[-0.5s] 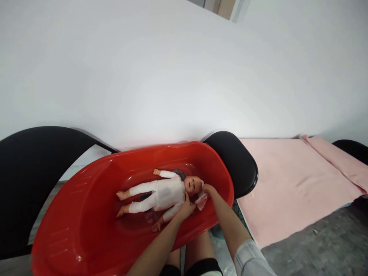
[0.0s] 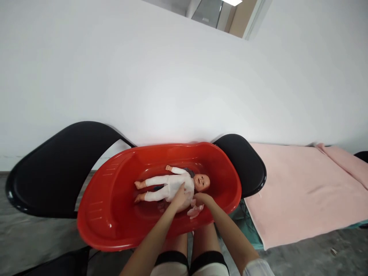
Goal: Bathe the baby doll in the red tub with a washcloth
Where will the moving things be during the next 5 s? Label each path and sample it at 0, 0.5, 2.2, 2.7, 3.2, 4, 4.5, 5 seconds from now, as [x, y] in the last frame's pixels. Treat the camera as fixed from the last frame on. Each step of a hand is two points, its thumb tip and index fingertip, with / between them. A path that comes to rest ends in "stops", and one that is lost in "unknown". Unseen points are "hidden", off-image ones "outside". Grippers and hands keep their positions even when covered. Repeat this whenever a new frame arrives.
white washcloth: hidden [184, 178] hidden [171, 184] [155, 188] [170, 174] [154, 182] [178, 175]

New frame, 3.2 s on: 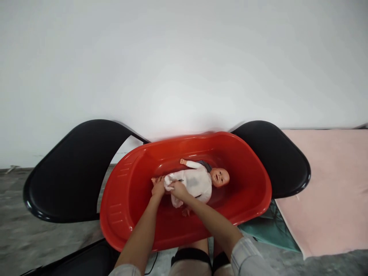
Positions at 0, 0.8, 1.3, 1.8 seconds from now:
white washcloth: [171, 184] [185, 168] [169, 177] [195, 170]
left hand: [163, 188]/[165, 177] [168, 197]/[167, 177] [166, 188]/[166, 178] [166, 190]/[166, 177]
right hand: [171, 188]/[167, 187] [188, 177]/[185, 171] [167, 192]/[164, 189] [202, 177]/[195, 172]

